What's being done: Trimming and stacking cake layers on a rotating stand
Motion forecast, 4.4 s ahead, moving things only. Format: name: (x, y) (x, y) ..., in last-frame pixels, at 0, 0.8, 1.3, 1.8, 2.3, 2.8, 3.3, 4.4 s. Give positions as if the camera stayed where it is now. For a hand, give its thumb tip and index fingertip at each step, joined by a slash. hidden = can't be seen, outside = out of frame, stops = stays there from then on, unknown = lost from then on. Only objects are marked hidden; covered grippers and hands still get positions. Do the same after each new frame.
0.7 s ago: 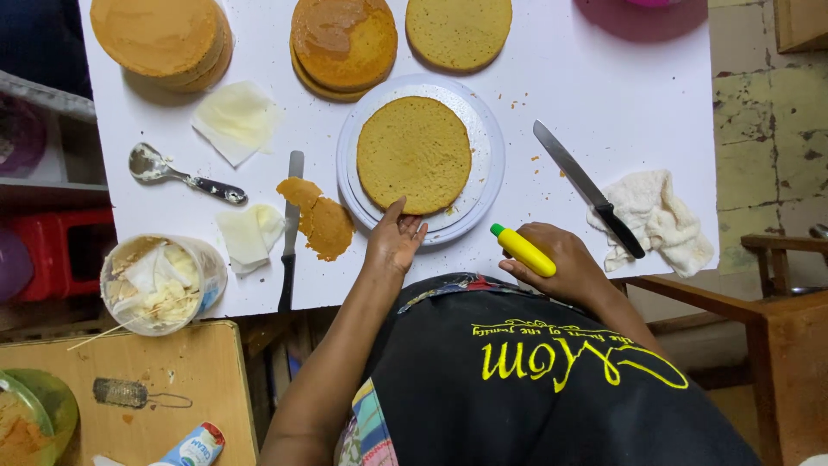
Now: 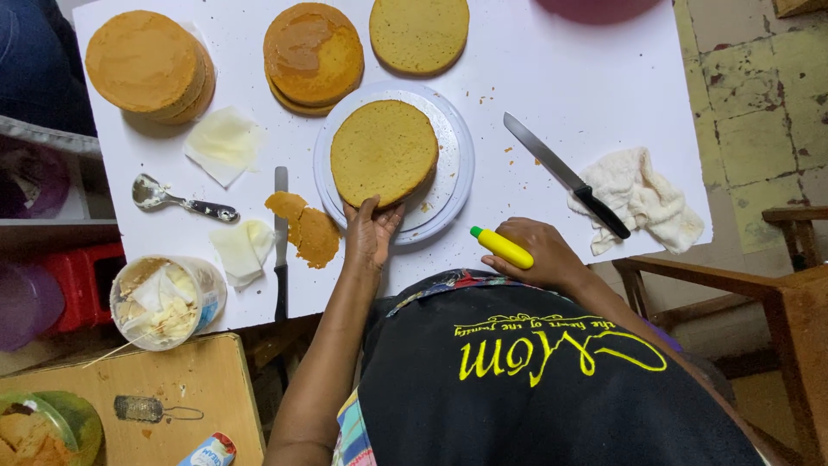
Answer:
spray bottle with yellow and green head: (506, 251) (632, 100) (621, 114) stops
folded white paper towel: (242, 250) (242, 250) (242, 250) (242, 250) (287, 105) (309, 175) (395, 233) (440, 207)
left hand: (380, 193)/(354, 187) (415, 172)/(382, 135) (436, 160)/(403, 117) (280, 225)/(241, 209) (303, 138)/(293, 102) (325, 213)/(342, 183) (436, 261)/(433, 227) (419, 163)/(396, 120)
right hand: (484, 260)/(494, 251) (633, 74)/(660, 58) (542, 152)/(570, 116) (456, 200)/(452, 156) (464, 196)/(449, 167) (463, 196)/(447, 170) (466, 189)/(448, 171) (452, 196)/(460, 177)

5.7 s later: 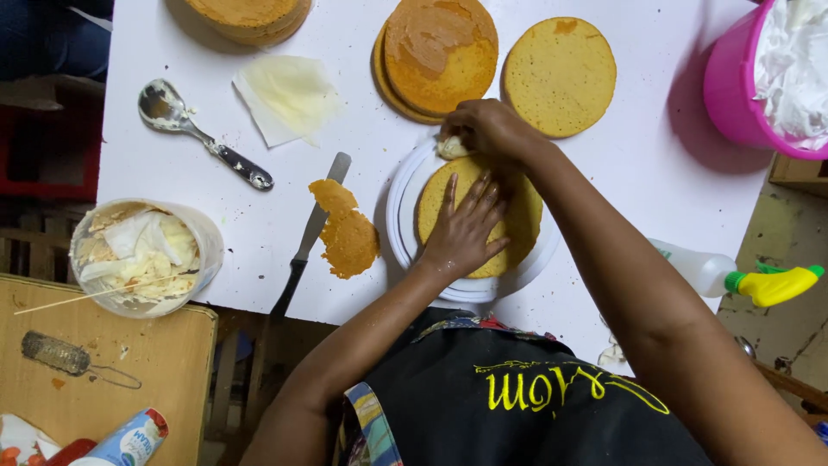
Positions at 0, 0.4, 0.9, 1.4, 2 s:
folded white paper towel: (453, 145) (356, 244) (327, 224) stops
left hand: (508, 239)/(500, 206) (505, 253)/(515, 201) (442, 272)/(431, 191) (447, 277)/(443, 197) (449, 275)/(445, 197)
right hand: (463, 142)/(448, 135) (369, 235)/(351, 238) (515, 247)/(544, 175) (517, 274)/(545, 196) (517, 272)/(545, 190)

